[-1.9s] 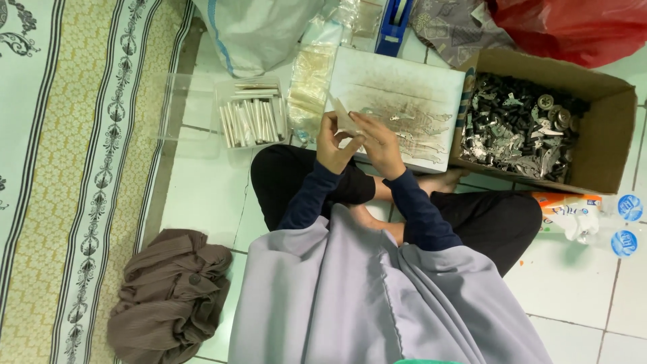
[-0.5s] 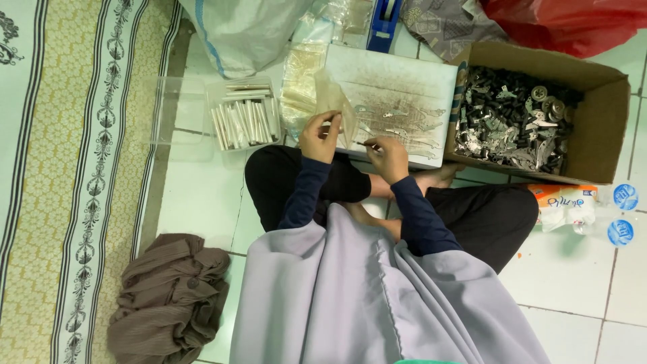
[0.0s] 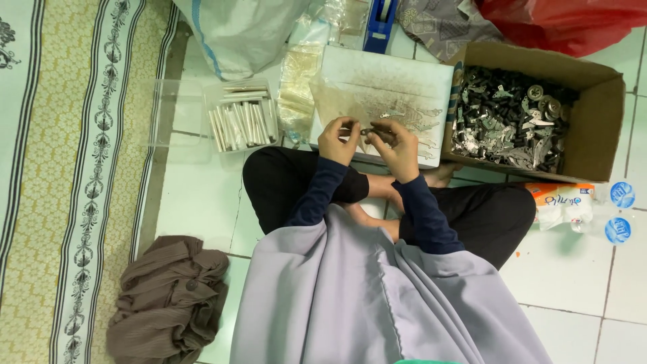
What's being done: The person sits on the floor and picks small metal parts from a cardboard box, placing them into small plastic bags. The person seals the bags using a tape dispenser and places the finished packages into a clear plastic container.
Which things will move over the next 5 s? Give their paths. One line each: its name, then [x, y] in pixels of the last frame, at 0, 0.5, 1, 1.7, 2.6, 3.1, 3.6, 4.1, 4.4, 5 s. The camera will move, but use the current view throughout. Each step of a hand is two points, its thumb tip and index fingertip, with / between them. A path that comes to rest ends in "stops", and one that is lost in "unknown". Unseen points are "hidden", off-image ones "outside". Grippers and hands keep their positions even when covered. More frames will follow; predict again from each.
small clear plastic bag: [337, 107] [333, 115] [268, 98] [355, 114] [284, 100] [353, 122] [361, 119] [318, 105] [321, 105] [351, 119]
small flat metal part: hidden hidden [371, 130] [394, 125] hidden hidden hidden hidden hidden hidden
small flat metal part: [358, 107] [358, 107] [358, 107] hidden [365, 111] [373, 140] [393, 124] hidden hidden hidden
small flat metal part: [391, 113] [391, 113] [391, 113] [391, 113] [391, 113] [391, 113] [391, 113] [391, 113] [385, 113] [393, 128]
left hand: [358, 123]/[355, 120] [325, 114]/[323, 110] [260, 95]/[260, 92] [369, 122]/[365, 117] [273, 92]/[274, 88] [354, 107]/[352, 103] [372, 116]/[370, 113] [309, 95]/[308, 91] [314, 96]/[313, 94] [360, 114]/[358, 111]
right hand: [369, 134]/[371, 120] [355, 119]/[354, 102] [344, 150]/[357, 128] [397, 137]/[399, 126] [353, 124]/[361, 110] [360, 151]/[364, 147] [394, 111]/[398, 114] [386, 118]/[394, 106] [359, 132]/[375, 113] [402, 118]/[405, 116]

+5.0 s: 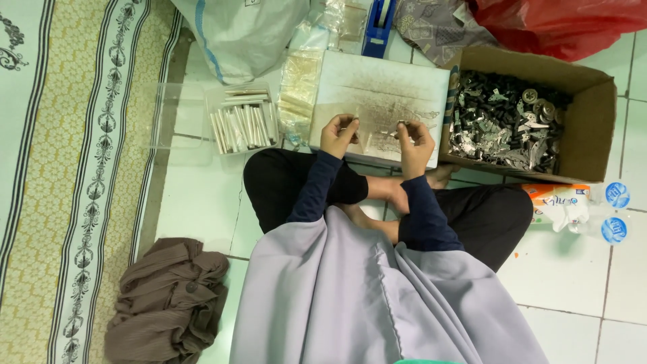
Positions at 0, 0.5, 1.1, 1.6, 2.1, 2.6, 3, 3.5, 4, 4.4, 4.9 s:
small clear plastic bag: [349, 125] [343, 123] [330, 115] [353, 123] [329, 115] [333, 116] [353, 127] [344, 124] [297, 108] [313, 111] [364, 130]
small flat metal part: hidden hidden [390, 154] [388, 131] hidden hidden hidden hidden hidden hidden hidden
small flat metal part: [391, 134] [391, 134] [391, 134] [391, 134] [391, 134] [390, 140] [392, 142] [362, 130] hidden hidden hidden
small flat metal part: hidden hidden hidden hidden hidden hidden hidden hidden [411, 144] [409, 149] [395, 163]
left hand: [358, 120]/[356, 118] [346, 115]/[344, 113] [326, 108]/[325, 105] [368, 122]/[366, 118] [324, 107]/[322, 104] [330, 109]/[328, 107] [359, 120]/[357, 118] [357, 119]/[354, 116] [283, 99]/[284, 98] [303, 102]/[302, 99] [377, 129]/[376, 126]
right hand: [399, 124]/[402, 122] [389, 121]/[389, 114] [389, 158]/[387, 155] [385, 133]/[390, 125] [395, 119]/[394, 112] [368, 165]/[379, 142] [392, 143]/[390, 139] [366, 130]/[365, 124] [406, 147]/[408, 137] [402, 163]/[407, 148] [403, 163]/[400, 157]

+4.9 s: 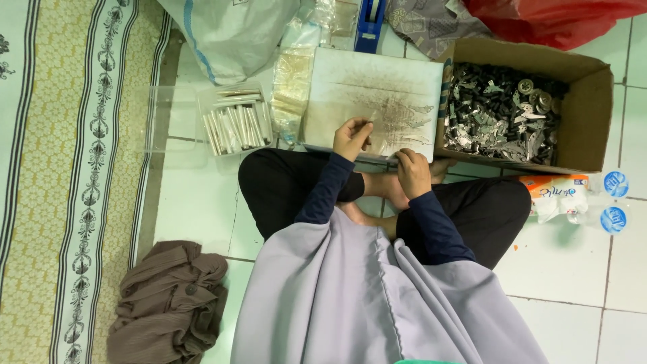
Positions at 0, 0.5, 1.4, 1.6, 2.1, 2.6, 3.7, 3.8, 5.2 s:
small clear plastic bag: [359, 126] [358, 127] [330, 114] [289, 107] [308, 111] [336, 117] [287, 94] [275, 93] [358, 123]
small flat metal part: [392, 159] [390, 141] [339, 116] [298, 106] [316, 110] hidden hidden hidden hidden
small flat metal part: hidden hidden hidden [413, 136] [391, 156] [373, 132] hidden hidden hidden
small flat metal part: [422, 109] [422, 109] [422, 109] [422, 109] [422, 109] [422, 109] [417, 110] [417, 110] [394, 114]
left hand: [372, 125]/[371, 121] [371, 125]/[370, 123] [317, 101]/[316, 100] [270, 99]/[272, 106] [287, 99]/[289, 107] [332, 107]/[332, 106] [270, 87]/[268, 85] [248, 84]/[248, 84] [359, 114]/[358, 112]
right hand: [399, 158]/[396, 152] [388, 140]/[396, 128] [394, 123]/[393, 117] [391, 147]/[409, 134] [386, 156]/[386, 156] [388, 127]/[388, 127] [399, 111]/[408, 100] [399, 116]/[414, 104] [398, 116]/[397, 108]

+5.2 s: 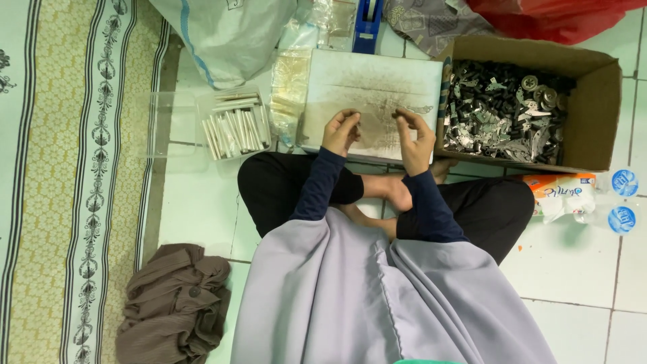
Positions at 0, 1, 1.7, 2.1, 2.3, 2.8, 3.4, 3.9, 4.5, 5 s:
small clear plastic bag: [359, 123] [348, 122] [360, 121] [390, 119] [414, 105] [429, 77] [387, 110] [383, 122] stops
small flat metal part: hidden [387, 151] [380, 130] hidden hidden hidden hidden hidden hidden hidden
left hand: [359, 114]/[358, 113] [342, 111]/[342, 108] [357, 112]/[357, 110] [377, 120]/[377, 112] [366, 129]/[356, 100] [369, 128]/[366, 121] [378, 133]/[379, 126] [371, 137]/[367, 133] [382, 138]/[381, 131] [377, 142]/[379, 131]
right hand: [399, 116]/[398, 108] [384, 151]/[383, 148] [392, 144]/[405, 115] [381, 141]/[371, 152] [402, 117]/[393, 136] [449, 108]/[427, 81] [398, 122]/[389, 121] [406, 121]/[399, 122] [422, 126]/[401, 128] [399, 125]/[400, 120]

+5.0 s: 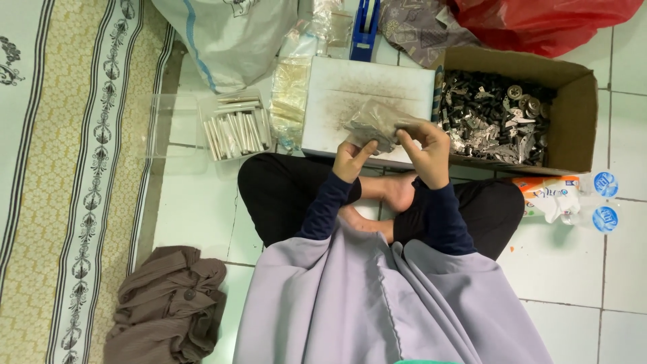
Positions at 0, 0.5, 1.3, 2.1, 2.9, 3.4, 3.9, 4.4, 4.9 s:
small clear plastic bag: [379, 124] [402, 124] [398, 115] [396, 130] [392, 140] [393, 139] [402, 162] [393, 166] [392, 154]
left hand: [374, 149]/[376, 138] [382, 151]/[383, 141] [390, 133]/[395, 129] [389, 123]/[393, 121] [377, 123]/[381, 120] [372, 119]/[376, 113] [380, 141]/[387, 139] [377, 138]/[382, 139] [363, 128]/[374, 137]
right hand: [397, 129]/[398, 125] [437, 125]/[434, 121] [412, 138]/[413, 124] [409, 131]/[409, 130] [419, 125]/[412, 125] [397, 143]/[396, 142] [416, 155]/[414, 154] [418, 182]/[397, 168] [418, 153]/[406, 147]

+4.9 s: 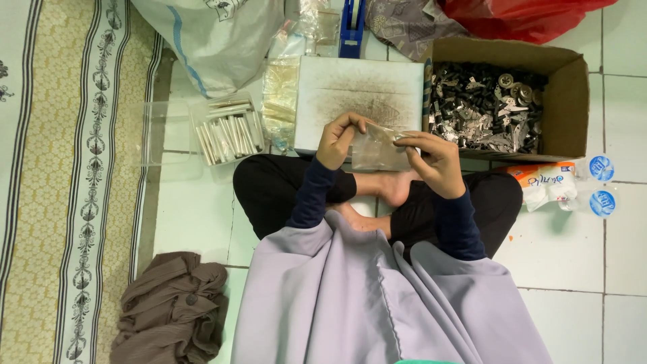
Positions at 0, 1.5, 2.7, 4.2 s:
small clear plastic bag: [382, 149] [390, 144] [385, 128] [375, 126]
left hand: [352, 125]/[364, 133] [368, 133]/[374, 153] [366, 124]/[374, 123] [364, 130]/[371, 116]
right hand: [407, 147]/[395, 141] [419, 145]/[412, 151] [402, 124]/[400, 123] [396, 125]/[386, 132]

